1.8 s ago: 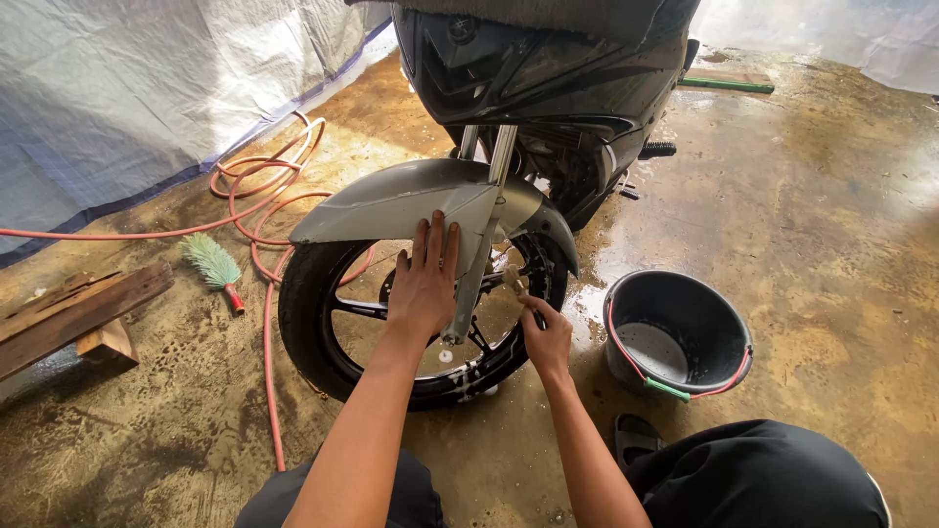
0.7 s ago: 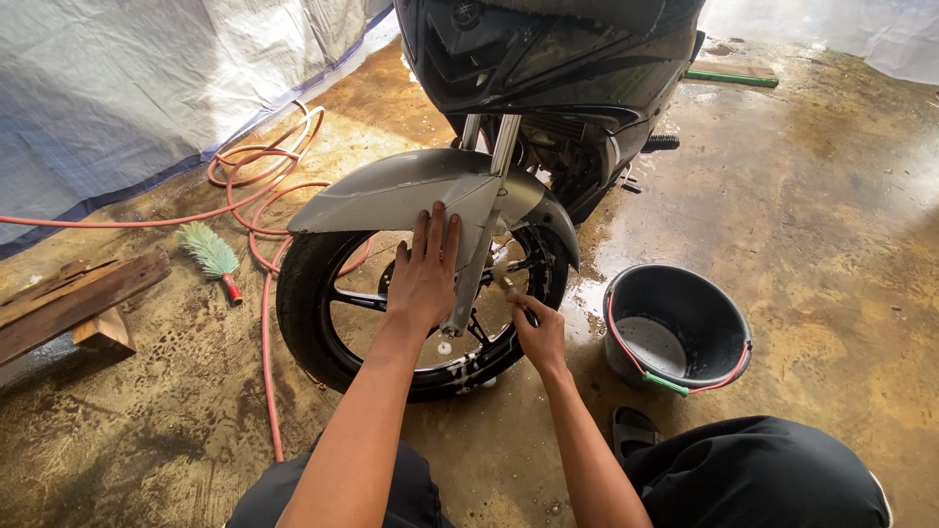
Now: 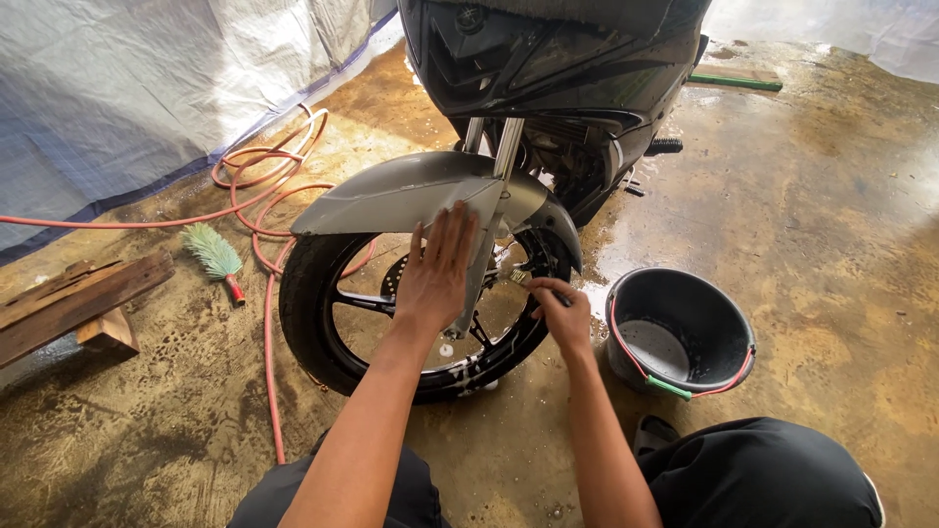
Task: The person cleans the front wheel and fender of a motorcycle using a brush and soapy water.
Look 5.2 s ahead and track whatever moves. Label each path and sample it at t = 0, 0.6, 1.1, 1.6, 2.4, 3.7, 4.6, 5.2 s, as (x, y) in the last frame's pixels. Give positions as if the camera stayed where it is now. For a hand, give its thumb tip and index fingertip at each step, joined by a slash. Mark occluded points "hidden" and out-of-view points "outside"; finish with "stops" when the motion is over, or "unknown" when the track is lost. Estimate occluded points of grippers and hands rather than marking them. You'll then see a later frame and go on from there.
small scrubbing brush with pale bristles and dark handle: (533, 283) (639, 256) (641, 333) (641, 309) (677, 244) (541, 281) stops
left hand: (443, 269)/(471, 212) (526, 262)/(566, 217) (572, 312)/(614, 272) (559, 311)/(611, 264) (539, 290)/(566, 244) (466, 265)/(481, 217) (466, 272)/(469, 224) (467, 273)/(469, 224)
right hand: (538, 290)/(531, 284) (654, 262)/(645, 257) (645, 328)/(644, 327) (648, 307)/(647, 306) (682, 234)/(673, 242) (546, 297)/(532, 288) (551, 289)/(550, 288) (553, 294)/(554, 295)

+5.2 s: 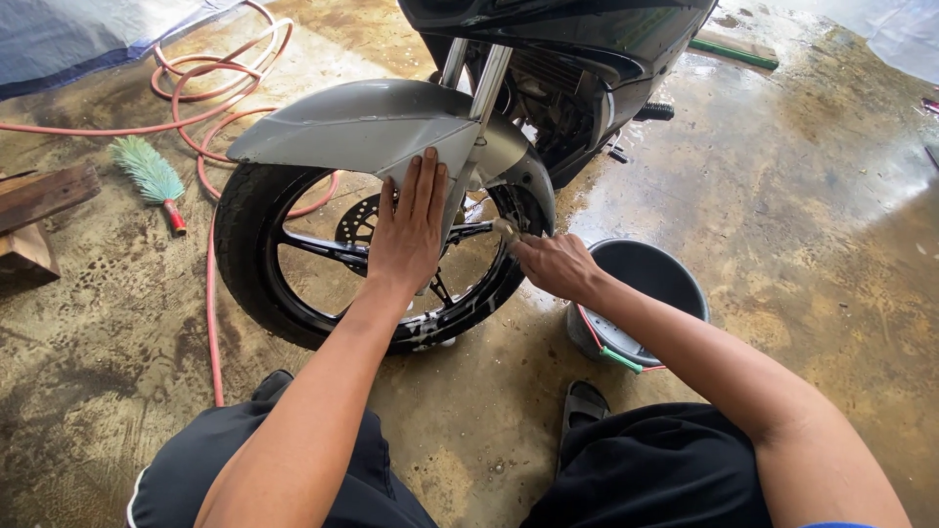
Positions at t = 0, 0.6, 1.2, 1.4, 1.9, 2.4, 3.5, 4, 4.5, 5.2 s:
small scrubbing brush with pale bristles and dark handle: (511, 235) (516, 247) (509, 232) (510, 232) (510, 228) (513, 230) (507, 211) (506, 201) stops
right hand: (522, 255)/(523, 256) (522, 255)/(523, 258) (521, 251)/(525, 255) (526, 253)/(519, 248) (523, 251)/(527, 251) (521, 248)/(522, 247) (524, 243)/(528, 247) (523, 239)/(512, 222) stops

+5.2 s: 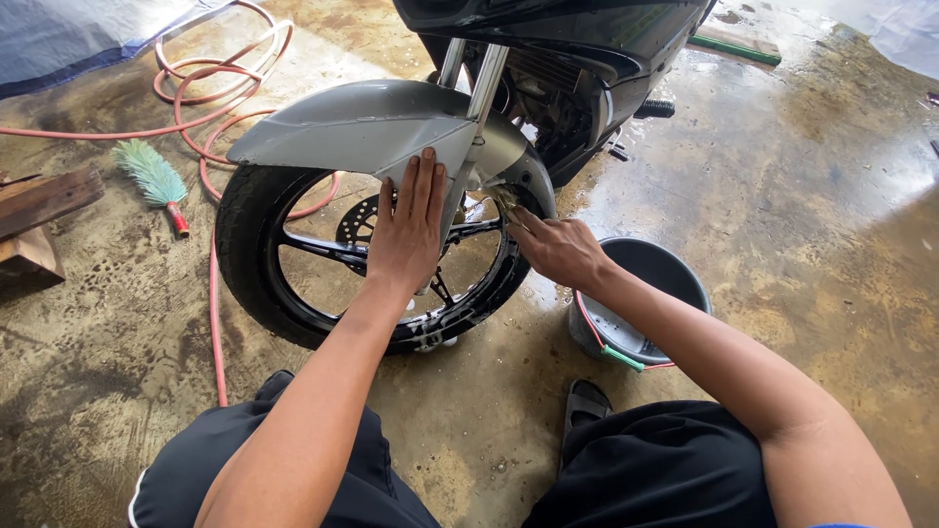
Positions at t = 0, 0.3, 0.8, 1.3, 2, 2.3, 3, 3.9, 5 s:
small scrubbing brush with pale bristles and dark handle: (506, 204) (504, 208) (503, 205) (503, 214) (514, 239) (511, 236) (508, 247) (520, 269) (511, 287)
left hand: (430, 221)/(436, 165) (428, 222)/(438, 164) (430, 222)/(437, 166) (429, 222)/(439, 166) (431, 220)/(439, 164) (431, 221)/(438, 164) (429, 220)/(436, 165) (406, 238)/(440, 177) (426, 250)/(444, 196)
right hand: (525, 234)/(511, 222) (520, 238)/(509, 226) (525, 237)/(500, 227) (522, 241)/(510, 231) (523, 255)/(518, 252) (522, 254)/(514, 250) (515, 265)/(506, 256) (521, 290)/(519, 280) (509, 304)/(506, 295)

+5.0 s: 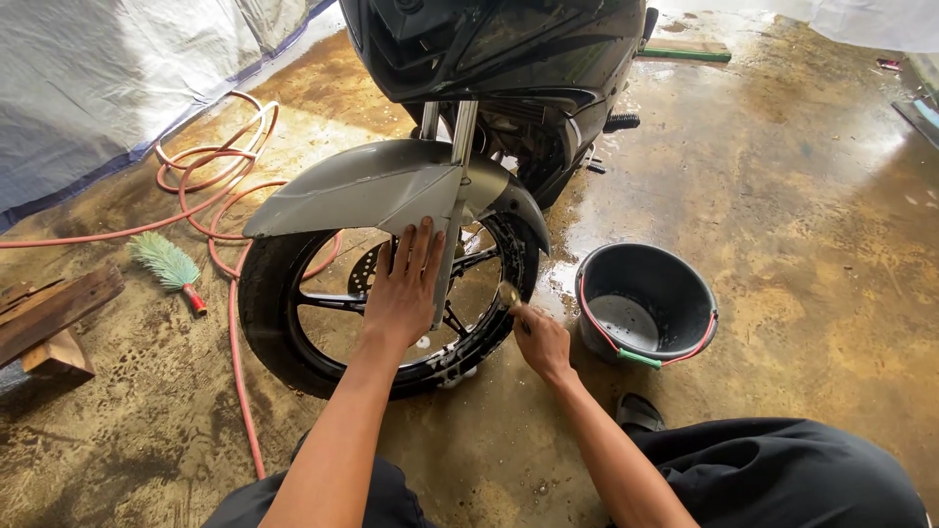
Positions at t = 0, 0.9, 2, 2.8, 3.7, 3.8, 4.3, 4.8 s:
small scrubbing brush with pale bristles and dark handle: (515, 304) (516, 289) (515, 286) (518, 279) (515, 295) (507, 310) (492, 335) (487, 347)
right hand: (515, 320)/(511, 313) (516, 305)/(512, 297) (516, 304)/(511, 297) (515, 301)/(511, 296) (513, 315)/(509, 310) (509, 324)/(505, 316) (497, 348)/(492, 342) (496, 363)/(489, 356)

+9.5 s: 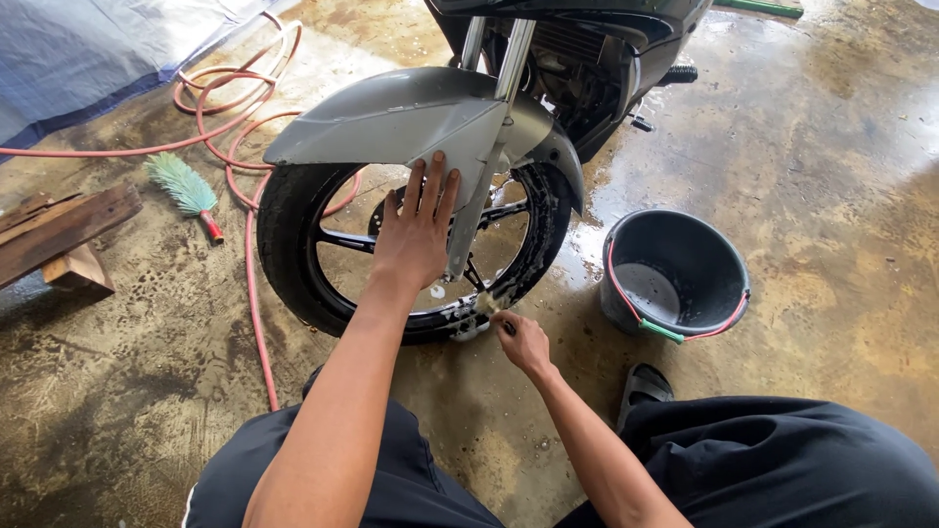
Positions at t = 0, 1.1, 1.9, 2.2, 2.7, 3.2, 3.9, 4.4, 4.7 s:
small scrubbing brush with pale bristles and dark handle: (496, 314) (502, 306) (507, 304) (510, 293) (514, 291) (514, 292) (511, 297) (494, 313) (499, 306)
right hand: (497, 330)/(490, 323) (506, 316)/(500, 310) (508, 320)/(500, 313) (510, 313)/(504, 307) (513, 308)/(508, 301) (514, 305)/(509, 297) (512, 311)/(506, 303) (495, 333)/(486, 326) (497, 327)/(491, 321)

